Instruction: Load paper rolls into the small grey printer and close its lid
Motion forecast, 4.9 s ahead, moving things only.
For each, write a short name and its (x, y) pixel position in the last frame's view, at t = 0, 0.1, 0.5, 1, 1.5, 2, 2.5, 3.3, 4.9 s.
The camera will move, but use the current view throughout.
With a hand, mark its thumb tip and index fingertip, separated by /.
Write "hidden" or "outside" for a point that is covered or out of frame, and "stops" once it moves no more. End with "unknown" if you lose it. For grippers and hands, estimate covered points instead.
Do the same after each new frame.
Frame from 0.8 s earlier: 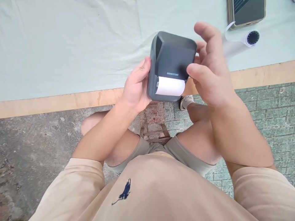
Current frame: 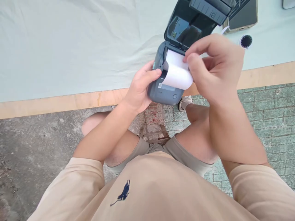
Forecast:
small grey printer: (170, 71) (169, 72) (171, 75) (162, 65) (164, 64) (166, 64) (168, 67) (172, 65) (161, 61)
white paper roll with small core: (177, 65) (176, 71) (178, 78) (206, 67) (203, 72) stops
white paper roll with wide black core: (243, 43) (243, 43) (243, 43) (243, 43) (243, 43) (277, 23) (176, 62) (173, 63) (160, 59)
left hand: (161, 66)/(166, 65) (164, 70)/(169, 64) (168, 74)/(173, 68) (145, 61)/(162, 65) (147, 61)/(161, 67) (150, 60)/(167, 59) (157, 67)/(163, 62) (171, 82)/(165, 64) (142, 55)/(158, 60)
right hand: (189, 57)/(183, 57) (180, 72)/(179, 66) (179, 82)/(182, 80) (199, 77)/(209, 68) (230, 60)/(259, 44) (264, 44)/(271, 27) (178, 67)/(174, 51) outside/(191, 7) unknown

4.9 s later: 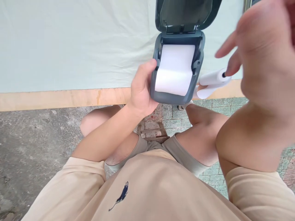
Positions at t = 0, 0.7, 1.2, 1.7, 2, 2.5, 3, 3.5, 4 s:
small grey printer: (177, 63) (183, 65) (181, 62) (178, 65) (181, 64) (180, 64) (178, 67) (176, 67) (175, 67)
white paper roll with small core: (215, 78) (215, 78) (215, 78) (215, 78) (215, 78) (218, 76) (204, 94) (179, 71) (179, 67)
white paper roll with wide black core: (177, 60) (214, 50) (236, 45) (236, 45) (234, 51) (239, 45) stops
left hand: (156, 53)/(173, 60) (172, 60)/(178, 55) (167, 53)/(177, 56) (165, 57)/(179, 57) (168, 55)/(177, 56) (166, 53)/(178, 56) (168, 60)/(171, 58) (167, 60)/(169, 53) (171, 73)/(169, 56)

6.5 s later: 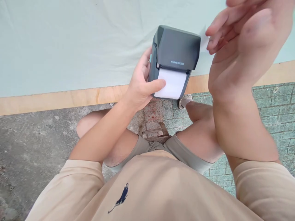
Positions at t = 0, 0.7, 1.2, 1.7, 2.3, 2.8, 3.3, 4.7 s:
small grey printer: (174, 61) (171, 60) (168, 59) (170, 60) (171, 61) (172, 59) (169, 61) (172, 57)
white paper roll with small core: (171, 83) (167, 84) (162, 86) (170, 61) (213, 50) (267, 35) stops
white paper roll with wide black core: (226, 32) (226, 32) (226, 32) (226, 32) (226, 32) (226, 32) hidden (171, 60)
left hand: (171, 80)/(166, 51) (149, 46)/(169, 46) (144, 51)/(157, 50) (158, 59)/(165, 53) (162, 59)/(167, 51) (161, 54)/(171, 48) (159, 56)/(165, 51) (167, 72)/(164, 48)

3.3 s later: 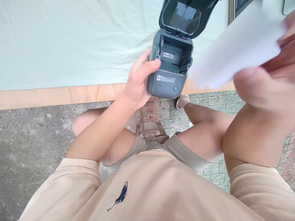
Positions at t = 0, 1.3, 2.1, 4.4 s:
white paper roll with wide black core: hidden (173, 59) (173, 82) (205, 59)
left hand: (162, 55)/(168, 51) (169, 70)/(166, 48) (153, 50)/(165, 46) (158, 49)/(170, 43)

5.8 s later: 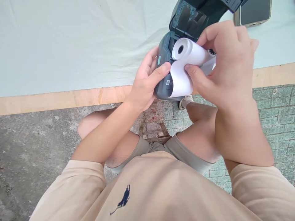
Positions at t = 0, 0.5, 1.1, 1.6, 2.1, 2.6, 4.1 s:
white paper roll with small core: (190, 52) (189, 53) (191, 50) (180, 63) (181, 60) (175, 88) (180, 62)
left hand: (173, 62)/(172, 47) (176, 62)/(176, 47) (174, 62)/(175, 46) (167, 58)/(171, 48) (174, 78)/(172, 49) (176, 78)/(170, 52) (167, 58)/(172, 47)
right hand: (187, 73)/(195, 51) (194, 67)/(196, 50) (196, 66)/(195, 42) (181, 72)/(185, 62) (220, 38)/(223, 7) (181, 57)/(173, 31) (194, 52)/(184, 46)

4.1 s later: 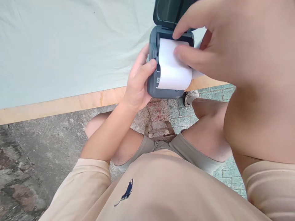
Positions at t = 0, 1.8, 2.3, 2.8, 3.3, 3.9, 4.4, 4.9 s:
white paper roll with small core: (174, 58) (238, 34) stops
white paper roll with wide black core: hidden (203, 47) (222, 72) (184, 48) (166, 54) (173, 55) (167, 51) (167, 52)
left hand: (158, 55)/(163, 43) (154, 50)/(162, 46) (154, 50)/(161, 47) (162, 62)/(166, 46) (163, 64)/(162, 48) (167, 72)/(165, 49) (160, 62)/(161, 47) (160, 61)/(161, 46)
right hand: (186, 45)/(177, 39) (216, 61)/(210, 42) (210, 87)/(229, 55) (181, 63)/(178, 44) (170, 75)/(178, 67) (204, 27)/outside (202, 50)/(201, 59) (179, 72)/(190, 52)

